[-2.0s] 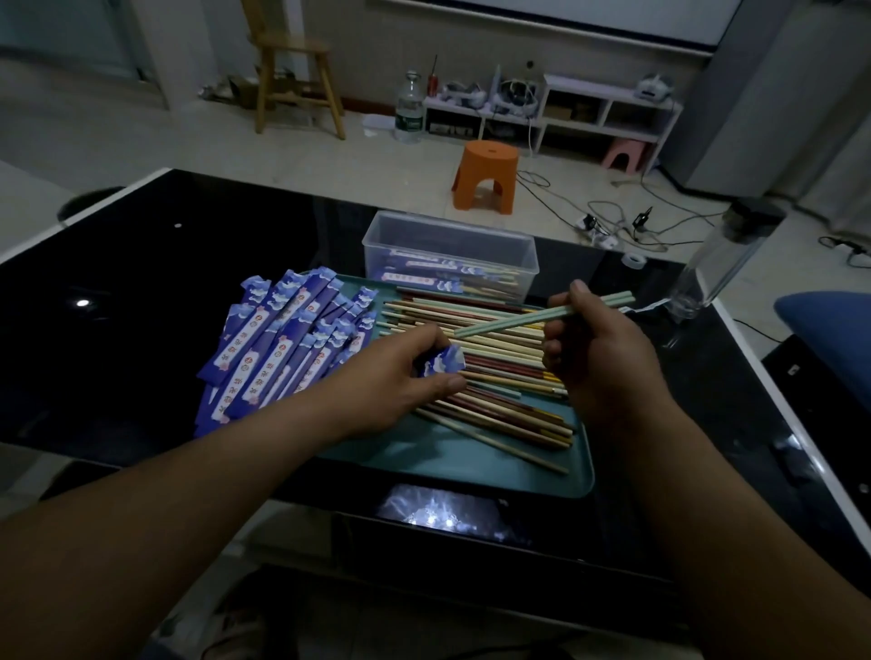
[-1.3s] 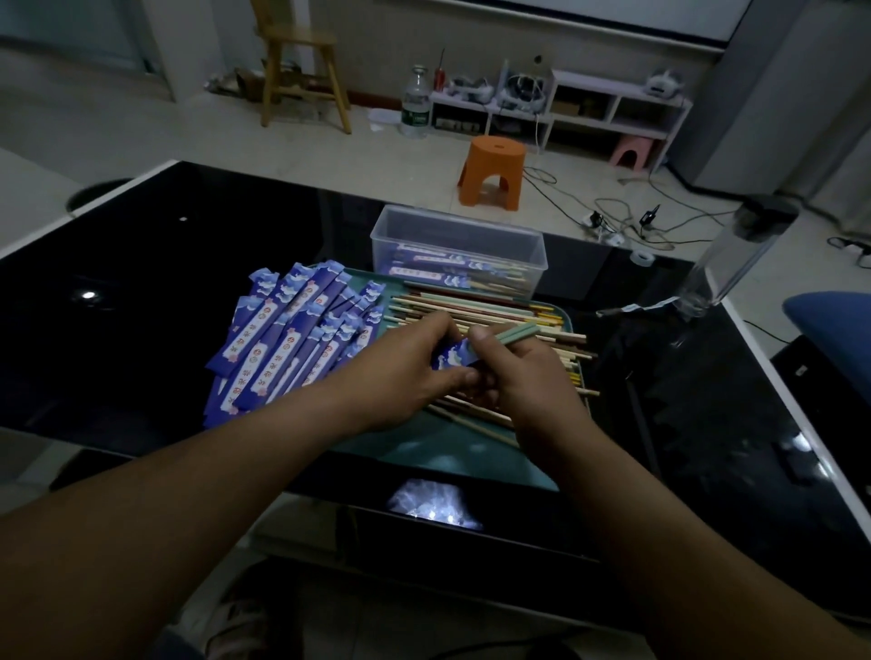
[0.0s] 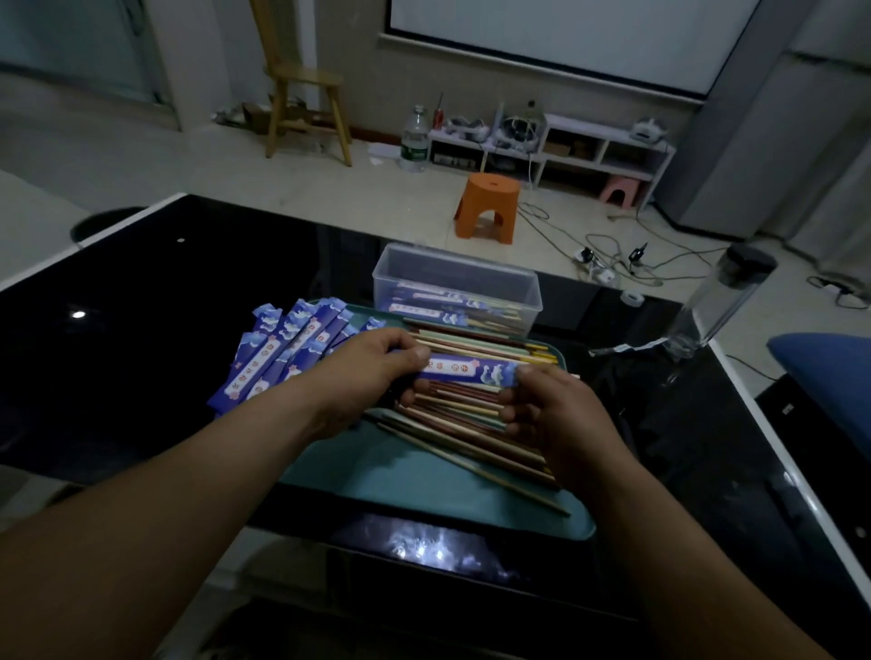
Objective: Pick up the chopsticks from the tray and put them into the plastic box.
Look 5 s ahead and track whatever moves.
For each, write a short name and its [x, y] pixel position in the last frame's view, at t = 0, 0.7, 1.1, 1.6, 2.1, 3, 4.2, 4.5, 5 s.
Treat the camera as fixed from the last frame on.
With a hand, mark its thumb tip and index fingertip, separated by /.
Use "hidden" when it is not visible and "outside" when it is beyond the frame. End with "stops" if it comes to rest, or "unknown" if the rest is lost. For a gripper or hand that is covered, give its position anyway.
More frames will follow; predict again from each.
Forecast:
pale green chopstick pair: [497, 373] [474, 267] hidden hidden hidden hidden hidden hidden hidden
blue paper chopstick sleeve: [460, 369] [447, 268] [423, 297] hidden hidden hidden hidden hidden hidden
light bamboo chopstick pair: hidden hidden hidden [470, 432] [549, 367] [112, 96] [522, 355] [521, 364] [542, 361]
left hand: [426, 351]/[424, 362] [372, 294]/[378, 300] [386, 316]/[390, 322] [424, 447]/[432, 438] [421, 445]/[425, 436] [429, 429]/[428, 421] [446, 392]/[444, 422] [422, 380]/[416, 406] [300, 387]/[264, 339]
right hand: [518, 368]/[506, 374] [504, 266]/[492, 272] [535, 298]/[527, 306] [512, 470]/[504, 466] [507, 454]/[510, 457] [512, 451]/[518, 446] [486, 357]/[465, 374] [477, 355]/[464, 372] [503, 348]/[488, 367]

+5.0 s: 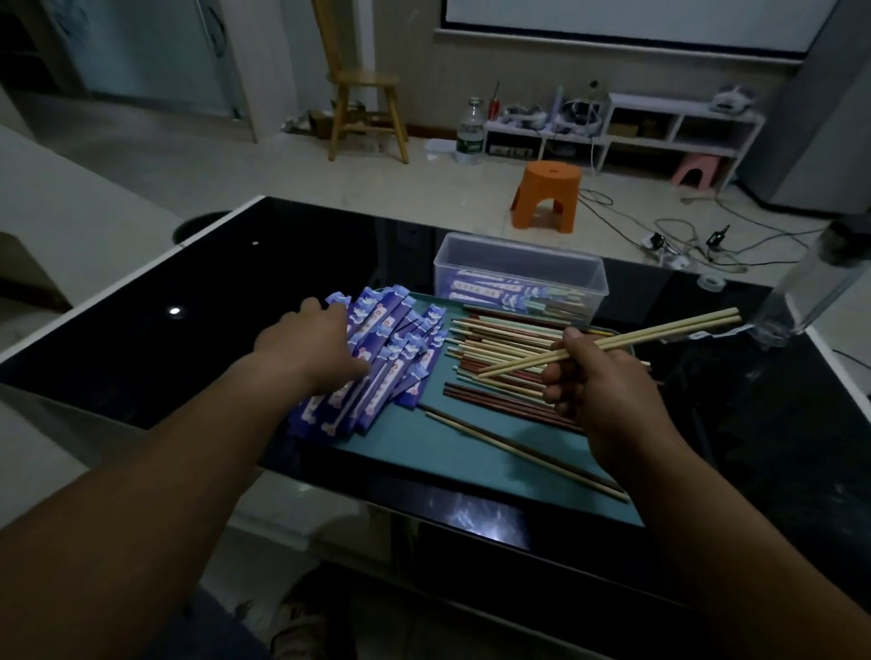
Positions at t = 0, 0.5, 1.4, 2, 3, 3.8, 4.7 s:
light bamboo chopstick pair: [610, 343] [618, 344] [641, 337] [570, 359] [541, 344] [528, 266] [538, 301]
blue paper chopstick sleeve: hidden [377, 317] [480, 368] [492, 382] [480, 337] [488, 274] [485, 294]
left hand: [370, 367]/[337, 323] [372, 335]/[364, 337] [499, 379]/[488, 382] [501, 382]/[485, 401] [449, 303]/[442, 334] [427, 277]/[436, 287] [468, 386]/[471, 384]
right hand: [568, 330]/[552, 349] [576, 332]/[558, 350] [601, 321]/[584, 337] [649, 318]/[632, 321] [614, 335]/[595, 345] [580, 251]/[567, 262] [551, 411]/[552, 415]

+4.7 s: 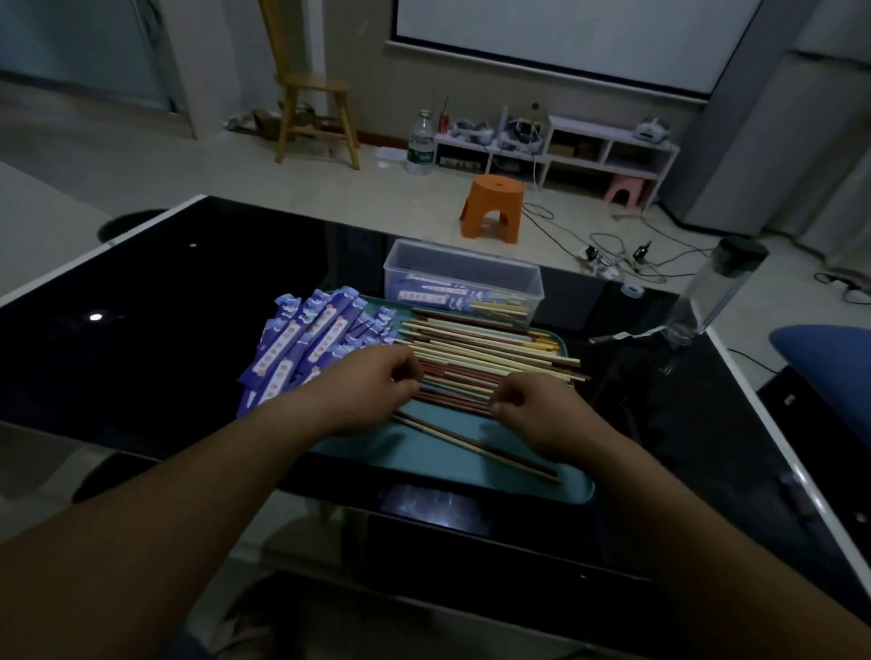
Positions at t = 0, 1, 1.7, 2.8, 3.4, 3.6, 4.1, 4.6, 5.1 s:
red chopstick pair with gold ends: [463, 403] [481, 414] [479, 417] [500, 374] [498, 374] [486, 370] [493, 370] [518, 355] [535, 343]
blue paper chopstick sleeve: hidden hidden hidden hidden hidden hidden [343, 352] [394, 329] [423, 364]
left hand: [416, 384]/[419, 382] [428, 401]/[429, 393] [427, 399]/[431, 395] [424, 372]/[435, 396] [434, 374]/[435, 394] [381, 335]/[379, 340] [342, 358]/[328, 353] [400, 346]/[399, 351] [438, 378]/[439, 376]
right hand: [493, 406]/[494, 410] [497, 409]/[496, 411] [485, 427]/[489, 421] [496, 362]/[483, 383] [507, 358]/[492, 370] [508, 351]/[493, 364] [514, 349]/[498, 364] [546, 336]/[527, 350] [564, 324]/[544, 334]

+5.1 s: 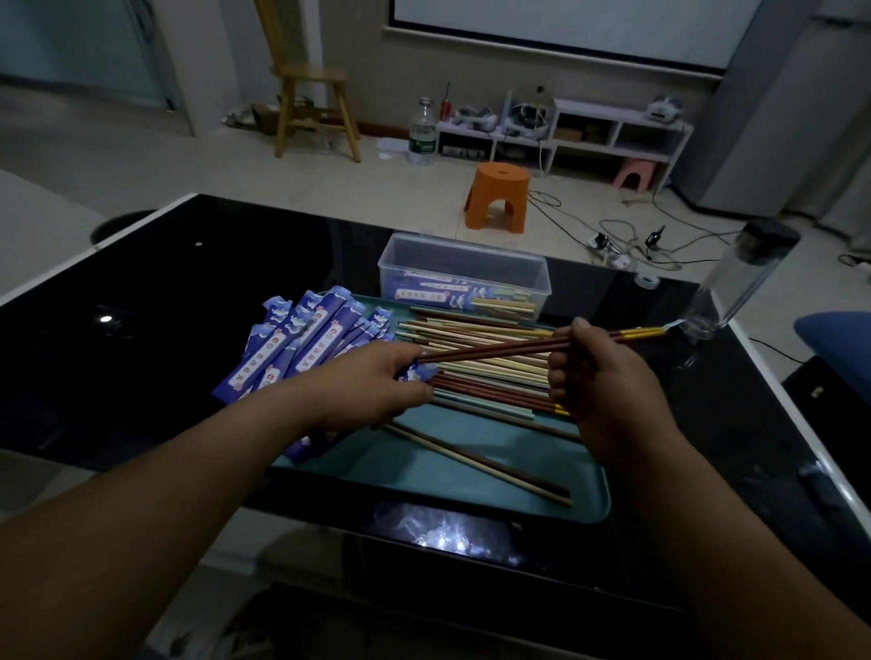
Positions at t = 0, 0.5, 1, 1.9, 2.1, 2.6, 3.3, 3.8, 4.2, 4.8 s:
red chopstick pair with gold ends: [540, 346] [532, 357] [539, 354] [502, 357] [499, 358] [517, 317] [483, 286] hidden hidden hidden
blue paper chopstick sleeve: [415, 373] [419, 385] [451, 355] [445, 355] [443, 354] [456, 291] [431, 272] hidden hidden hidden
left hand: [433, 385]/[436, 383] [436, 402]/[421, 399] [423, 341]/[414, 355] [410, 345]/[410, 354] [411, 342]/[408, 351] [374, 282]/[391, 289] [368, 286]/[386, 304] [394, 385]/[400, 384] [418, 424]/[417, 414] [419, 412]/[431, 394]
right hand: [573, 323]/[551, 335] [551, 332]/[537, 347] [547, 336]/[519, 346] [579, 330]/[547, 345] [578, 336]/[554, 350] [577, 325]/[577, 329] [561, 272]/[544, 274] [486, 455]/[493, 446] [507, 414]/[514, 417] [513, 419]/[513, 422]

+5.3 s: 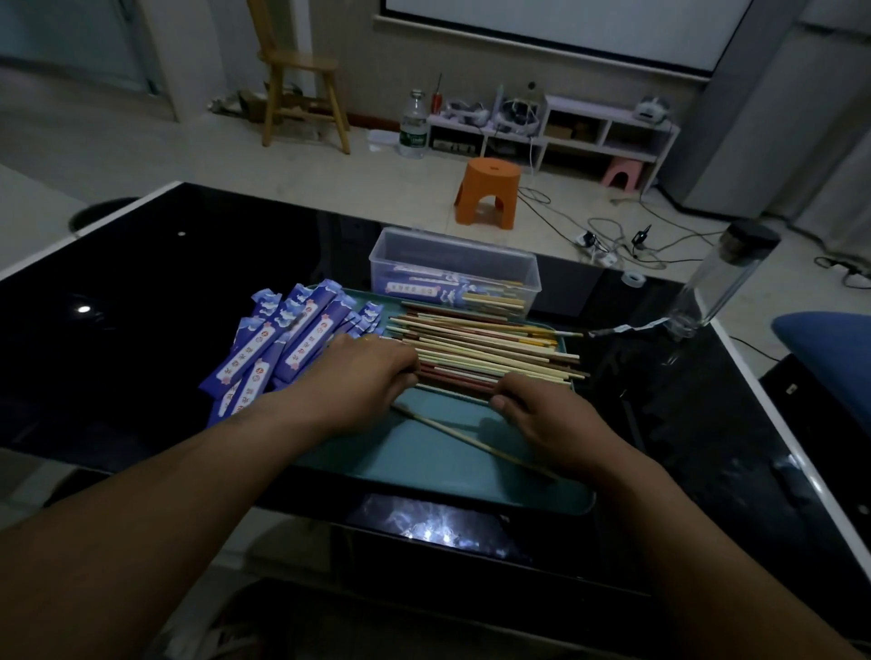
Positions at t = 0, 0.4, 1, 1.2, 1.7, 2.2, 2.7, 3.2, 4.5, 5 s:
dark brown chopstick pair: [470, 388] [480, 331] [515, 362] [515, 360] [504, 361] [514, 360] [534, 345] [550, 336] [515, 345] [490, 343]
blue paper chopstick sleeve: hidden hidden hidden hidden hidden [351, 350] [389, 342] [402, 365] [442, 343] [431, 338]
left hand: [416, 372]/[406, 379] [404, 348]/[398, 379] [425, 360]/[432, 394] [418, 358]/[418, 395] [348, 380]/[322, 359] [342, 357]/[327, 367] [397, 354]/[376, 359] [423, 376]/[419, 382] [399, 329]/[398, 342] [388, 318]/[387, 334]
right hand: [492, 398]/[495, 406] [542, 337]/[553, 347] [533, 329]/[512, 351] [529, 329]/[512, 352] [535, 327]/[514, 351] [545, 327]/[523, 349] [578, 313]/[551, 334] [594, 298]/[565, 321] [549, 318]/[520, 333] [574, 326]/[556, 341]

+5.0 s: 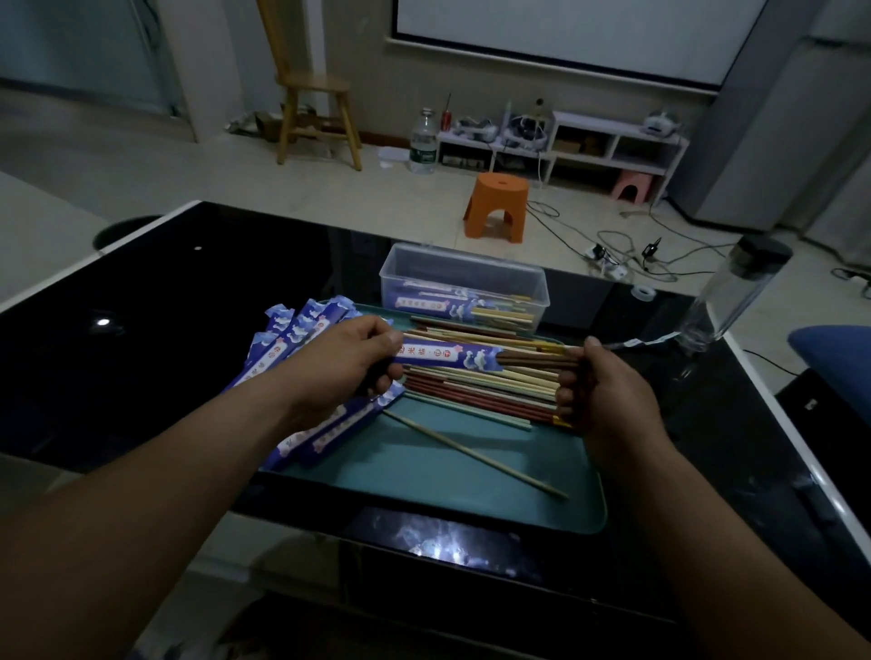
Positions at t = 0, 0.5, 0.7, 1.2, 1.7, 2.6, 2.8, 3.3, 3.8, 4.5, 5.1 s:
dark brown chopstick pair: [498, 358] [513, 318] [499, 273] [477, 288] stops
blue paper chopstick sleeve: [440, 352] [457, 299] [454, 263] [434, 281] stops
blue paper chopstick sleeve: hidden hidden hidden hidden hidden hidden [314, 428] [366, 408] [376, 400] [392, 389] [404, 376]
pale green chopstick pair: hidden hidden hidden hidden hidden hidden [463, 408] [463, 408] [465, 409] [468, 414] [475, 424]
left hand: [398, 333]/[396, 349] [374, 275]/[382, 274] [366, 288]/[374, 293] [368, 289]/[376, 295] [378, 315]/[382, 330] [394, 330]/[394, 338] [385, 375]/[370, 370] [365, 430]/[355, 404] [373, 395]/[362, 396] [382, 389]/[371, 390] [402, 384]/[396, 385]
right hand: [582, 341]/[564, 356] [581, 330]/[582, 331] [562, 278]/[556, 280] [547, 265]/[544, 278] [542, 301]/[543, 288] [500, 310]/[510, 290] [504, 321]/[509, 323] [499, 429]/[495, 416] [497, 419]/[497, 410] [501, 419]/[505, 418] [507, 439]/[524, 443]

